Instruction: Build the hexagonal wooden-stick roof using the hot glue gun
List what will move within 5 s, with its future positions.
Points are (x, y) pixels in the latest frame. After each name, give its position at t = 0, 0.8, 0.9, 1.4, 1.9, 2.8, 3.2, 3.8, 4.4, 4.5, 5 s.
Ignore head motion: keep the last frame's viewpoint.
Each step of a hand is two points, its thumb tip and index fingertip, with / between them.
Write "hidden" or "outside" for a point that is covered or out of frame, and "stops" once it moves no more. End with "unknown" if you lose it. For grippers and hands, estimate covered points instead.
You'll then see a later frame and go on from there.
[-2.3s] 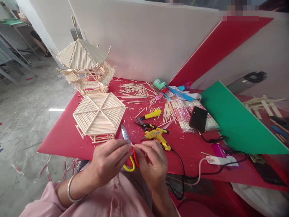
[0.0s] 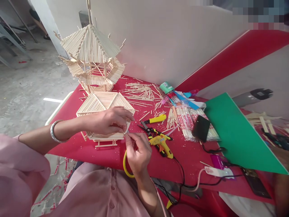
yellow hot glue gun: (160, 142) (160, 142) (161, 141) (162, 142) (164, 145) (150, 140) (150, 140) (151, 140) (152, 143) (161, 144) (162, 145)
left hand: (124, 128)/(124, 135) (127, 129)/(126, 135) (127, 129)/(127, 134) (127, 128)/(128, 131) (127, 126)/(128, 128) (126, 128)/(126, 131) (125, 128)/(125, 132) stops
right hand: (128, 136)/(126, 135) (165, 146)/(167, 137) (169, 151)/(172, 141) (166, 150)/(166, 146) (152, 151)/(158, 152) (146, 141)/(149, 145) (147, 143)/(150, 143) (147, 143)/(149, 143) (147, 144)/(152, 147) (151, 145)/(159, 152) (161, 151)/(163, 151)

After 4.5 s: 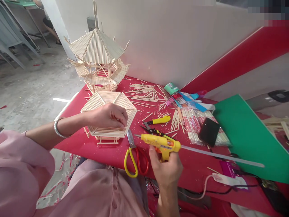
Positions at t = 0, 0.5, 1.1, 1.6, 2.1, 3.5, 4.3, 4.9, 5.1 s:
right hand: (152, 145)/(161, 153) (163, 153)/(166, 153) (143, 140)/(142, 138) (128, 131)/(127, 131) (131, 135)/(130, 134) (129, 137)/(127, 134) stops

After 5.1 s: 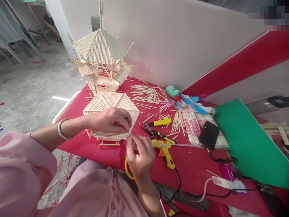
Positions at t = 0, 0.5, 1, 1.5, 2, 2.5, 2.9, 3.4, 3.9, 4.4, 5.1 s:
left hand: (126, 129)/(129, 134) (125, 129)/(128, 134) (126, 129)/(127, 134) (127, 129)/(128, 135) (127, 129)/(127, 135) (126, 129)/(127, 135) (120, 128)/(130, 135) (126, 130)/(128, 134) (126, 129)/(127, 135) (126, 128)/(127, 135) (123, 127)/(127, 135)

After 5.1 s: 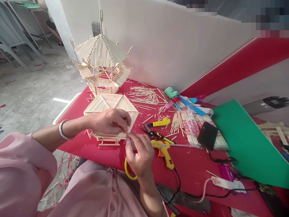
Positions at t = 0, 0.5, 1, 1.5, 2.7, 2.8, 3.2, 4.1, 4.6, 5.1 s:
yellow hot glue gun: (163, 148) (163, 148) (163, 148) (159, 150) (162, 142) (157, 138) (148, 136) (157, 133) (156, 126) (155, 126)
left hand: (122, 127)/(126, 135) (121, 126)/(127, 134) (125, 120)/(121, 124) (94, 111)/(96, 110) (101, 139)/(94, 129) (101, 139)/(95, 129) (102, 140)/(98, 131) (105, 158)/(106, 157) (123, 148)/(127, 140) (122, 147)/(126, 138)
right hand: (131, 138)/(127, 134) (136, 142)/(132, 137) (169, 156)/(168, 149) (164, 156)/(165, 152) (152, 141)/(174, 132) (153, 139)/(170, 128) (153, 137)/(161, 126) (152, 134)/(165, 133) (156, 132)/(162, 135) (155, 131)/(161, 130)

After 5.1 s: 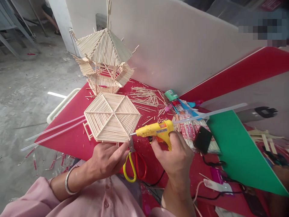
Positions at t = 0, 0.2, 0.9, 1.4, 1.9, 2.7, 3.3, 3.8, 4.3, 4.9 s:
yellow hot glue gun: (158, 131) (161, 132) (176, 145) (165, 144) (165, 148) (167, 150) stops
left hand: (124, 151)/(129, 143) (114, 151)/(120, 149) (102, 154)/(105, 154) (108, 158)/(113, 159) (75, 132)/(78, 136) (84, 127)/(91, 121) (100, 156)/(97, 140) (76, 149)/(83, 145) (79, 126)/(91, 122) (114, 159)/(113, 144)
right hand: (158, 136)/(163, 135) (159, 137)/(165, 138) (163, 150)/(176, 155) (167, 154)/(169, 150) (162, 156)/(165, 147) (129, 137)/(132, 126) (137, 135)/(142, 117) (130, 156)/(140, 138) (129, 147)/(138, 128) (150, 125)/(150, 115)

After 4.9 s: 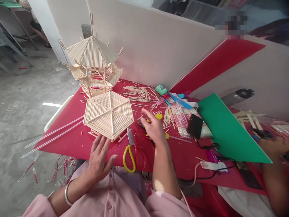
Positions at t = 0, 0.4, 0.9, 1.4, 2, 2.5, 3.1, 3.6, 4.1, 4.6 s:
short wooden stick piece: hidden hidden hidden hidden (142, 123) (130, 128) (136, 108) (113, 146) (111, 139) (110, 141)
left hand: (113, 153)/(110, 138) (102, 161)/(108, 156) (127, 162)/(131, 160) (127, 154)/(132, 152) (110, 153)/(113, 154) (90, 130)/(89, 123) (107, 147)/(105, 134) (112, 148)/(115, 150) (109, 141)/(108, 149) (112, 143)/(111, 152)
right hand: (143, 118)/(142, 109) (173, 126)/(172, 124) (136, 152)/(136, 147) (131, 120)/(130, 119) (143, 124)/(144, 126) (130, 131)/(129, 125) (138, 110)/(137, 108) (115, 143)/(112, 141) (116, 141)/(111, 134) (113, 143)/(110, 138)

